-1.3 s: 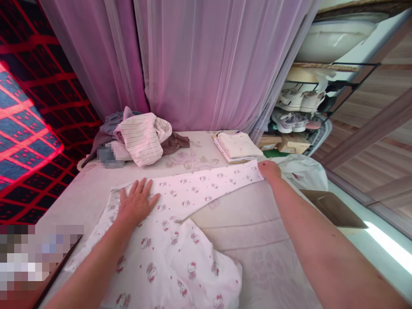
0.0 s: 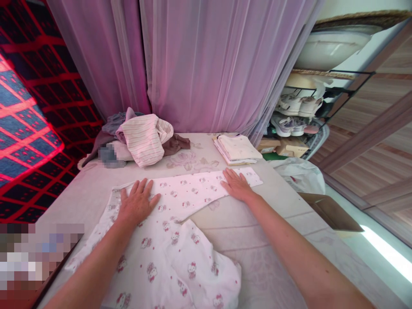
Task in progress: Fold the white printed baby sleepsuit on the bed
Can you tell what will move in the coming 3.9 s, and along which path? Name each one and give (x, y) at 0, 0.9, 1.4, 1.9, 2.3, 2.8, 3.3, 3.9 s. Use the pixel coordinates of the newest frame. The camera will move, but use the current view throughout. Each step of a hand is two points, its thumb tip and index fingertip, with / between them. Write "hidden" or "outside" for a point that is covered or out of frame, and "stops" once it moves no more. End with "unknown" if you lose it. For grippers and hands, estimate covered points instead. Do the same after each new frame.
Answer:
white printed baby sleepsuit pants: (175, 210) (173, 209) (174, 208) (170, 210) (166, 209) (169, 208) (169, 213) (171, 218)
right hand: (223, 179)/(224, 169) (198, 187)/(199, 175) (234, 175)/(234, 167) (230, 175)/(229, 167) (240, 171)/(242, 165) (224, 179)/(224, 171) (225, 180)/(227, 171) (203, 229)/(200, 228)

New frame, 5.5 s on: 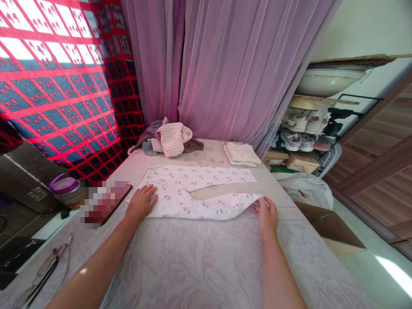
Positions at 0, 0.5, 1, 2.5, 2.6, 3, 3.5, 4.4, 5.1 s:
white printed baby sleepsuit pants: (187, 191) (187, 191) (188, 192) (201, 180) (197, 181) (196, 178) (197, 176) stops
left hand: (156, 195)/(157, 188) (155, 196)/(156, 198) (165, 217)/(164, 213) (153, 167)/(152, 169) unknown
right hand: (260, 200)/(262, 196) (269, 205)/(272, 205) (267, 206)/(270, 200) (265, 171)/(263, 171) (259, 166)/(258, 167) (249, 167)/(251, 167) (249, 172)/(253, 169) (242, 175)/(243, 172) (189, 191)/(189, 193)

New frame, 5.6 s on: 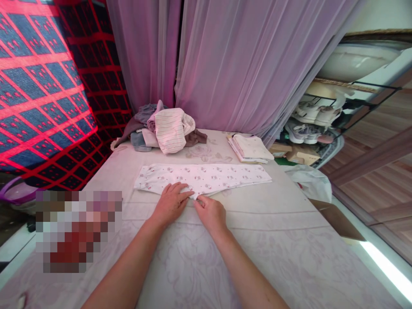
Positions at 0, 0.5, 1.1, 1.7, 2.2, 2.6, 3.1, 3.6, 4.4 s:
left hand: (186, 199)/(194, 194) (189, 200)/(194, 195) (194, 203)/(193, 194) (175, 195)/(177, 192) (159, 190)/(159, 186) (151, 187)/(153, 181) (185, 197)/(188, 198) (183, 197)/(184, 197) (199, 205)/(196, 202)
right hand: (196, 201)/(196, 203) (198, 206)/(197, 214) (204, 207)/(196, 199) (197, 216)/(193, 204) (195, 205)/(194, 201) (198, 203)/(194, 203) (197, 203)/(194, 202) (197, 203)/(194, 202) (277, 182)/(273, 182)

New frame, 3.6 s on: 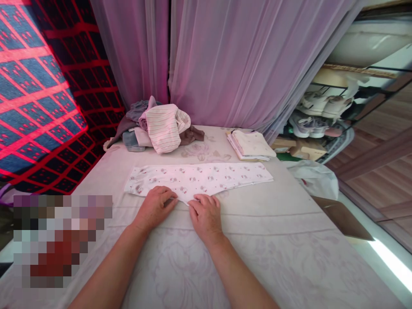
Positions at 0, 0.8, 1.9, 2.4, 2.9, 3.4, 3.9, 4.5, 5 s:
left hand: (177, 199)/(178, 199) (194, 208)/(191, 204) (198, 198)/(193, 201) (194, 196)/(192, 183) (194, 197)/(192, 184) (194, 197)/(193, 184) (195, 197)/(193, 184) (195, 193)/(192, 182) (174, 177)/(167, 166)
right hand: (192, 206)/(188, 205) (278, 181)/(275, 181) (275, 177)/(273, 179) (258, 175)/(258, 168) (222, 173)/(220, 164) (233, 169)/(233, 162) (245, 169)/(248, 164) unknown

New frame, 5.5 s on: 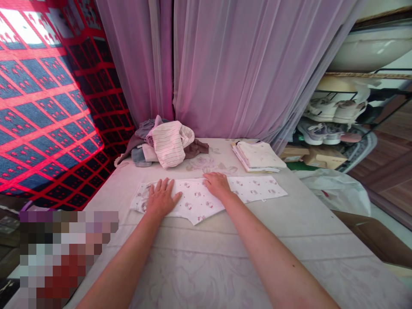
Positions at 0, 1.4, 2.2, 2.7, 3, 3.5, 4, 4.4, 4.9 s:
white printed baby sleepsuit pants: (205, 197) (203, 196) (205, 195) (206, 193) (208, 197) (211, 217) stops
right hand: (204, 181)/(202, 178) (219, 187)/(222, 177) (275, 185)/(277, 182) (273, 177)/(274, 174) (301, 178)/(302, 169) (304, 212)/(299, 206) (297, 204)/(292, 203) (299, 199)/(294, 198) (297, 203)/(297, 195)

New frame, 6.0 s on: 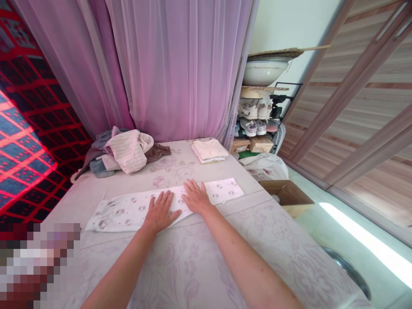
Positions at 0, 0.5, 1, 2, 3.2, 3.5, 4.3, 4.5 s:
left hand: (179, 210)/(173, 195) (177, 209)/(175, 195) (178, 209)/(174, 195) (178, 209)/(175, 196) (168, 201)/(163, 190) (164, 201)/(160, 191) (169, 204)/(164, 193) (175, 201)/(171, 192)
right hand: (183, 195)/(185, 183) (183, 194)/(185, 183) (205, 189)/(208, 181) (207, 186)/(209, 177) (197, 197)/(197, 188) (197, 197)/(197, 188) unknown

